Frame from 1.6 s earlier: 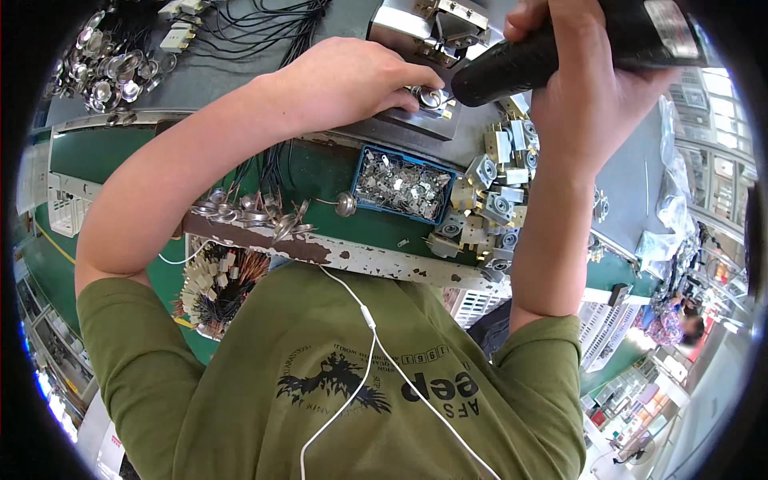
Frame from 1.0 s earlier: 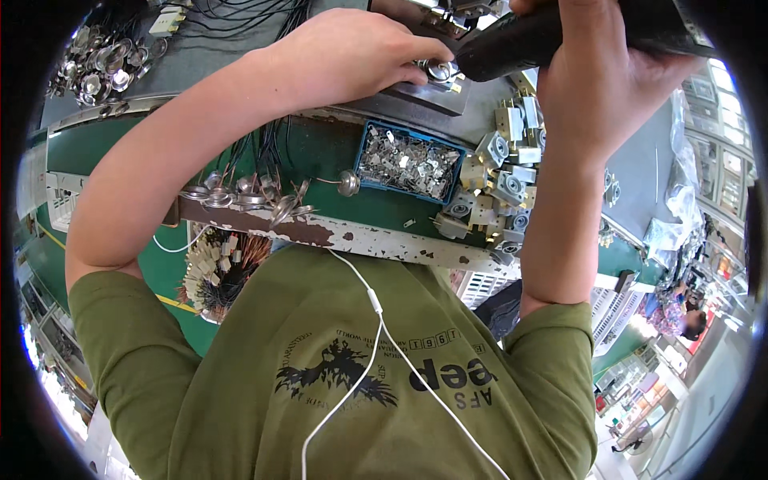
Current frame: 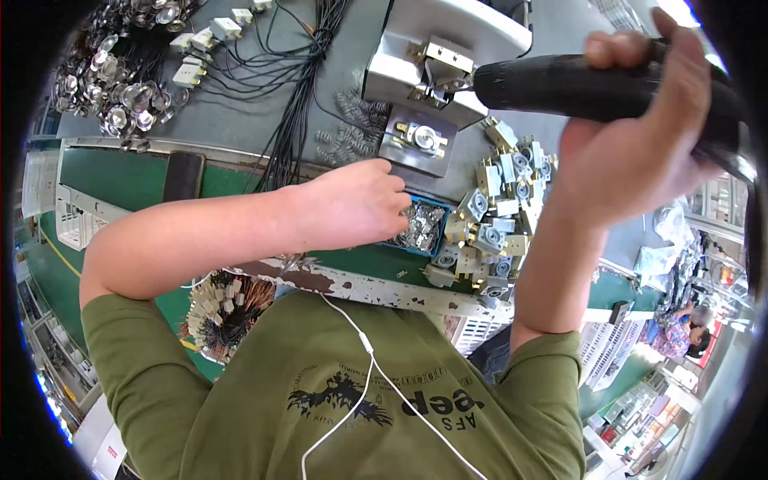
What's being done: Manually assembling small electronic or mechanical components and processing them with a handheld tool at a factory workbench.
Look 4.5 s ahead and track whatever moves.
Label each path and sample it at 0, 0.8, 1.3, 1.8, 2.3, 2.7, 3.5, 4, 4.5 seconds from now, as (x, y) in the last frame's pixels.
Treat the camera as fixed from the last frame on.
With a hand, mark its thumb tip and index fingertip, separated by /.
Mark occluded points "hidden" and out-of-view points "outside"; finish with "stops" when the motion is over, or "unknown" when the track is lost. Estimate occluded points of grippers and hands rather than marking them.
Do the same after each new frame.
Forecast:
black electric screwdriver: (606, 90) (579, 16) (603, 63) (586, 109) (558, 93) (515, 81) (494, 64) (624, 91) (582, 51)
thermostat switch with round cap: (421, 138) (421, 138) (421, 138) (428, 140) (428, 142) (427, 142) (428, 142) (423, 160) hidden
left hand: (373, 228)/(375, 225) (374, 224)/(379, 219) (379, 228)/(386, 217) (402, 142)/(399, 132) (398, 146)/(396, 136) (395, 146)/(394, 135) (404, 145)/(406, 120) (405, 162)/(427, 143) outside
right hand: (675, 54)/(673, 45) outside outside (584, 32)/(590, 16) (525, 20)/(560, 1) outside (399, 24)/outside (636, 40)/(637, 39) (507, 127)/(516, 108)

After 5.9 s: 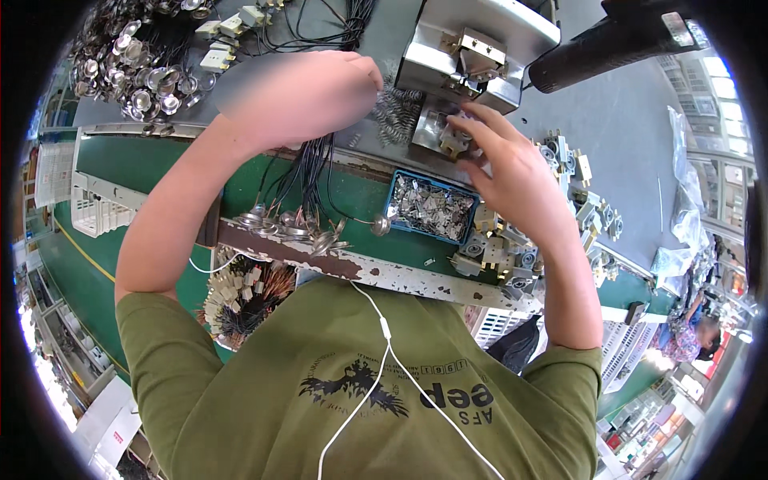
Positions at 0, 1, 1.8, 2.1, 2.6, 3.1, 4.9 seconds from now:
round metal capsule with black lead: (380, 224) (380, 224) (358, 230) (351, 231) (365, 227) (401, 228) hidden
left hand: (363, 100)/(369, 85) (355, 142)/(355, 121) (312, 147)/(331, 142) (303, 144)/(311, 143) (302, 147)/(315, 139) (301, 163)/(312, 154) (400, 160)/(421, 152)
right hand: (462, 153)/(458, 122) (454, 141)/(448, 112) (361, 211)/(349, 200) (331, 171)/(326, 164) (345, 156)/(352, 151) (365, 170)/(364, 153) (462, 185)/(451, 168)

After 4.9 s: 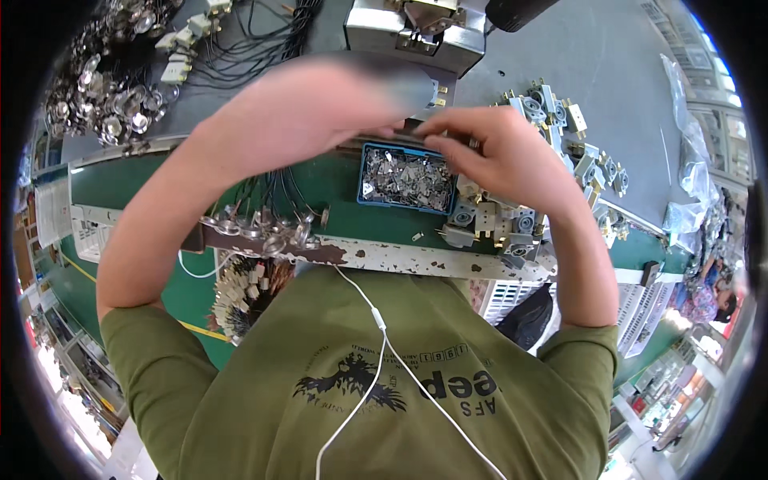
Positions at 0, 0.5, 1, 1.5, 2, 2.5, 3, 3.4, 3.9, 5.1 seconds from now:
black electric screwdriver: (522, 10) (522, 10) (522, 10) (522, 10) (522, 10) (522, 10) (522, 10) (522, 10) (522, 10) outside
round metal capsule with black lead: hidden (476, 127) (450, 113) (441, 112) (442, 96) (406, 128) (407, 125) (403, 158) (423, 90) (423, 92)
left hand: (363, 133)/(384, 122) (382, 122)/(404, 113) (370, 107)/(366, 99) (359, 103)/(368, 88) (363, 108)/(376, 98) (378, 141)/(353, 120) (378, 143)/(351, 120) (370, 165)/(384, 139) (406, 104)/(419, 82) (402, 105)/(426, 83)
right hand: (438, 151)/(423, 134) (461, 145)/(459, 105) (457, 114)/(436, 90) (454, 110)/(423, 90) (464, 79)/(435, 62) (417, 137)/(408, 96) (415, 140)/(403, 100) (448, 126)/(450, 70) unknown

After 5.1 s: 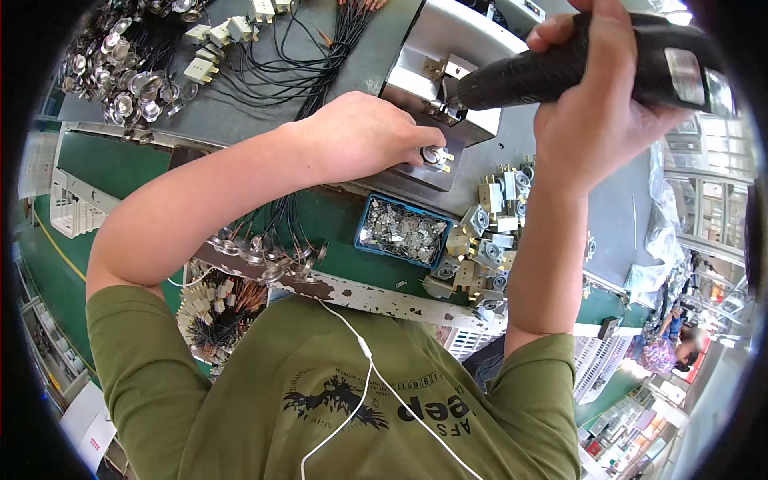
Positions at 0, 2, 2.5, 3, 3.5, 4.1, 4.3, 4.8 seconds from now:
black electric screwdriver: (594, 70) (574, 117) (608, 158) (603, 94) (593, 67) (597, 137) (583, 121) (567, 112)
left hand: (410, 161)/(435, 144) (413, 159)/(431, 140) (389, 241)/(385, 238) (398, 242)/(402, 238) (391, 240)/(400, 234) (409, 165)/(409, 153) (400, 159)/(407, 148) (398, 157)/(406, 150)
right hand: (604, 8)/(627, 10) (510, 68)/(536, 63) (659, 68)/(650, 49) (614, 35)/(630, 45) (560, 6)/(624, 27) (620, 69)/(623, 60) (565, 56)/(588, 54) (518, 65)/(546, 62)

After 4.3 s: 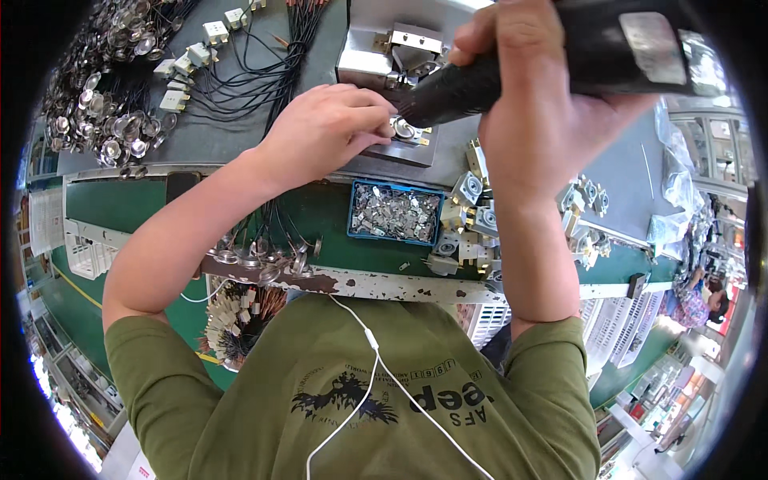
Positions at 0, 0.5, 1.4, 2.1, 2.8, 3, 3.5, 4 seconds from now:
black electric screwdriver: (558, 60) (542, 56) (429, 45) (411, 76) (595, 56) outside stops
thermostat switch body: (408, 131) (410, 135) (407, 133) (410, 130) (400, 145) (394, 132) (188, 57) hidden
thermostat switch body: hidden hidden hidden hidden hidden hidden (562, 139) (483, 159)
round metal capsule with black lead: (406, 127) (405, 130) (405, 131) (407, 128) (395, 141) (380, 129) hidden hidden
left hand: (378, 140)/(382, 128) (376, 138)/(382, 130) (383, 141)/(369, 121) (380, 139)/(377, 113) (373, 156)/(395, 133) (358, 140)/(389, 117) (200, 77)/(177, 38) (300, 127)/(305, 104)
right hand: outside (448, 11)/outside outside outside outside (604, 52)/(709, 93) (563, 149)/(567, 127) (489, 173)/(475, 133)

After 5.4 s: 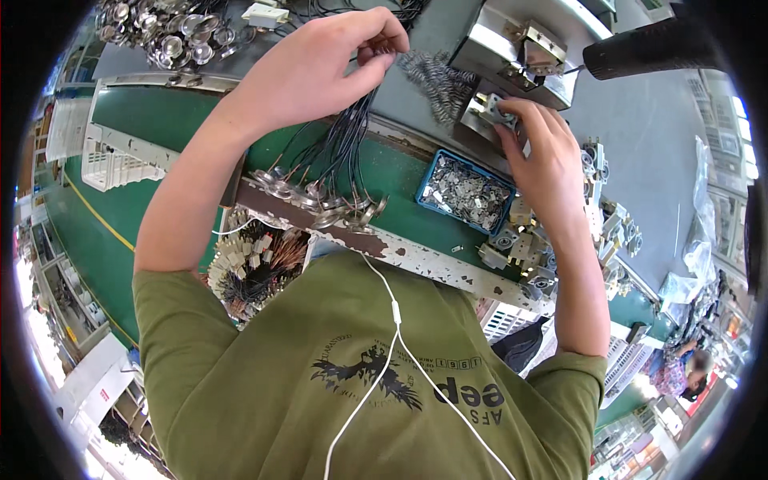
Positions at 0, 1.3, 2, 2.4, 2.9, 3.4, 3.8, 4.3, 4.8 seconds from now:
round metal capsule with black lead: hidden hidden (395, 215) (393, 218) (373, 215) (386, 218) (394, 219) (393, 213) (452, 239)
left hand: (381, 61)/(390, 47) (346, 136)/(360, 138) (314, 117)/(324, 123) (326, 126)/(343, 126) (337, 124)/(364, 115) (327, 121)/(334, 119) (327, 120)/(339, 117) (347, 134)/(372, 132) (339, 133)/(356, 120)
right hand: (504, 132)/(503, 108) (422, 171)/(401, 153) (364, 151)/(378, 128) (368, 156)/(372, 149) (371, 156)/(364, 150) (358, 156)/(358, 150) (357, 149)/(360, 154) (409, 157)/(409, 153) (437, 176)/(420, 152)

